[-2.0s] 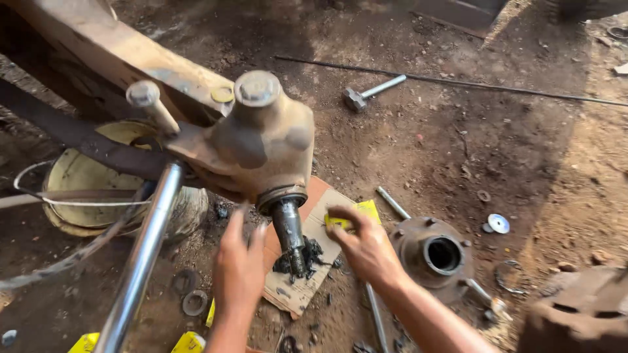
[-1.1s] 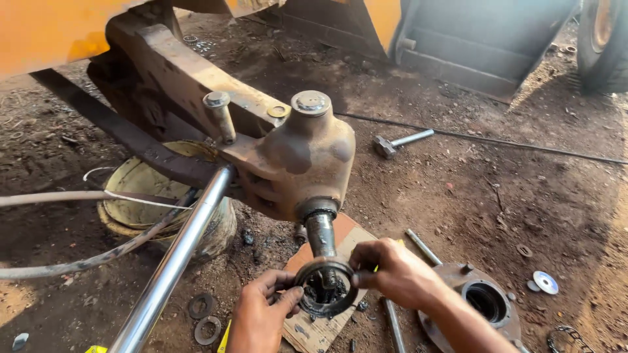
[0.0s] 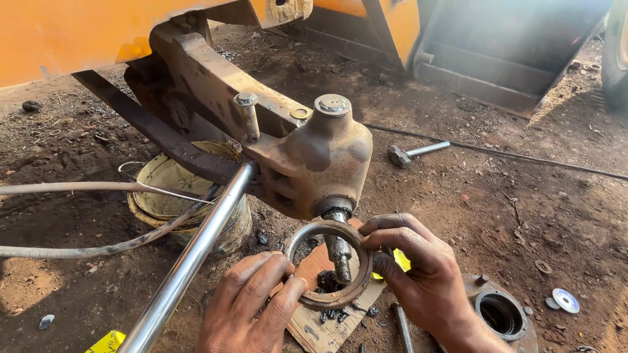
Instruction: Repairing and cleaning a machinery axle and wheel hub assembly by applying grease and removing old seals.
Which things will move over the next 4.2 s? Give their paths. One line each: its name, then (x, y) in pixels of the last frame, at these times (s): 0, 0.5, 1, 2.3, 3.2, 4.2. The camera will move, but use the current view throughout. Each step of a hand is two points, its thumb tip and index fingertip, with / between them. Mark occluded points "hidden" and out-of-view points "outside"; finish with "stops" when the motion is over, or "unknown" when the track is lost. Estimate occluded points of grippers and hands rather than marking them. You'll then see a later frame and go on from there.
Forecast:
greasy metal seal ring: (328, 265) (330, 272) (324, 261) (358, 254) (344, 260) (337, 275)
left hand: (297, 303)/(302, 282) (297, 299)/(300, 275) (301, 283)/(296, 255) (335, 271)/(337, 256) (326, 265)/(320, 267) (314, 279)/(324, 287)
right hand: (369, 258)/(366, 242) (369, 261)/(363, 242) (357, 257)/(354, 257) (388, 259)/(384, 244) (371, 258)/(378, 247) (414, 243)/(405, 236)

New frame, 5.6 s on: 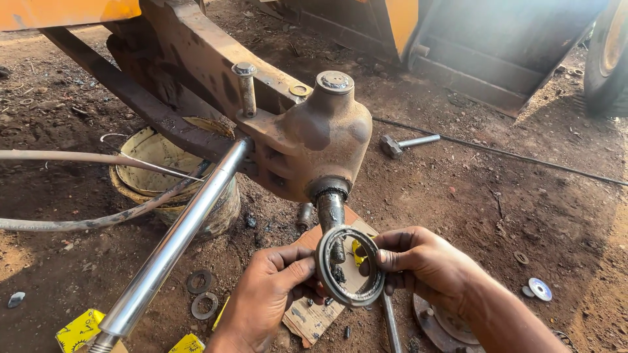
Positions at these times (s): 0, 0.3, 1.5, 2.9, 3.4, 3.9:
greasy metal seal ring: (350, 266) (348, 259) (222, 332) (245, 272) stops
left hand: (315, 257)/(330, 266) (324, 265)/(333, 260) (208, 335)/(211, 332) outside unknown
right hand: (375, 251)/(362, 250) (369, 249)/(359, 244) outside/(452, 344) outside outside outside

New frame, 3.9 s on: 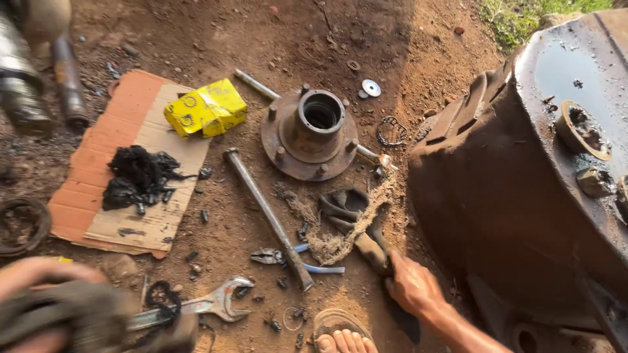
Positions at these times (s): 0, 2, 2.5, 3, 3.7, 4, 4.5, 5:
dirty grey-brown rag: (371, 245) hidden hidden (287, 270) outside outside outside outside

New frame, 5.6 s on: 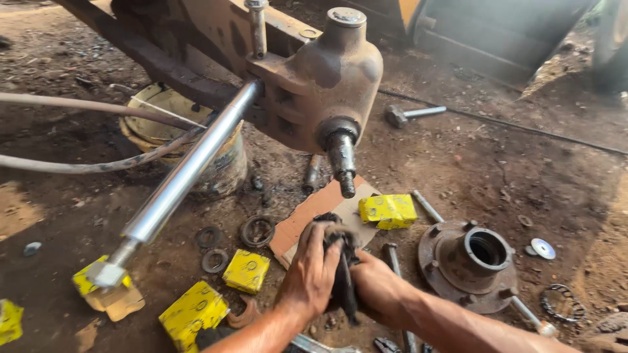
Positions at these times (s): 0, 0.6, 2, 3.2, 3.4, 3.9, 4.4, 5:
greasy metal seal ring: (257, 231) (257, 231) (290, 216) (272, 211) (272, 212) (265, 217) (266, 219) (267, 223)
dirty grey-brown rag: (342, 270) (381, 289) (406, 307) (412, 316) (415, 314) (416, 312) (409, 314) (411, 314)
left hand: (338, 241)/(339, 229) (262, 268)/(260, 266) (270, 221)/(273, 216) (262, 224)/(265, 216) (262, 222)/(262, 215) (256, 224)/(256, 219) stops
right hand: (336, 278)/(327, 268) (388, 299)/(384, 288) (420, 320)/(415, 309) (428, 331)/(421, 315) (423, 326)/(422, 316) (423, 321)/(425, 316) (423, 325)/(419, 312) (424, 328)/(419, 313)

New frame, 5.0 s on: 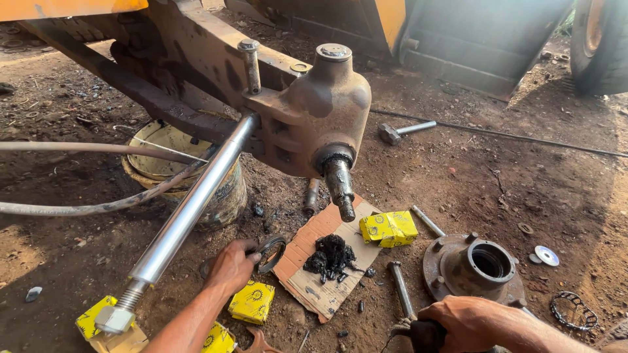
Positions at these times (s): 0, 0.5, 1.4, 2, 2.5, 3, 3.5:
greasy metal seal ring: (270, 254) (257, 256) (215, 295) stops
dirty grey-brown rag: (420, 335) (419, 338) (393, 327) (373, 334) (398, 308) (402, 304) (419, 294)
left hand: (256, 259)/(255, 249) (252, 263)/(249, 261) (348, 325)/(343, 265) (351, 330)/(351, 285) (321, 303)/(304, 277) outside/(297, 333) (277, 348)/(274, 346)
right hand: (434, 349)/(428, 333) outside/(429, 336) (386, 322)/(380, 300) (368, 352)/(372, 338) (382, 300)/(381, 290) (384, 295)/(385, 289) (405, 290)/(407, 278)

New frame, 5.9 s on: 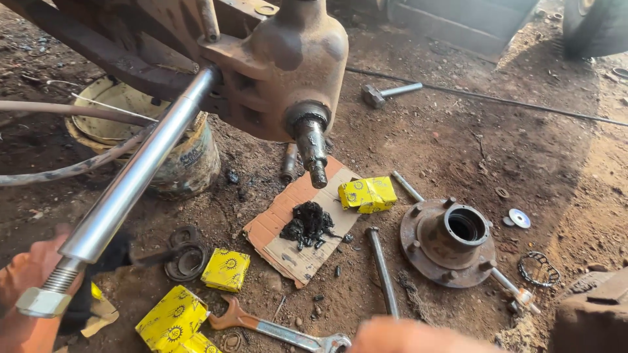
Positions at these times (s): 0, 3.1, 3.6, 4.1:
black cloth: (93, 279) (150, 307) stops

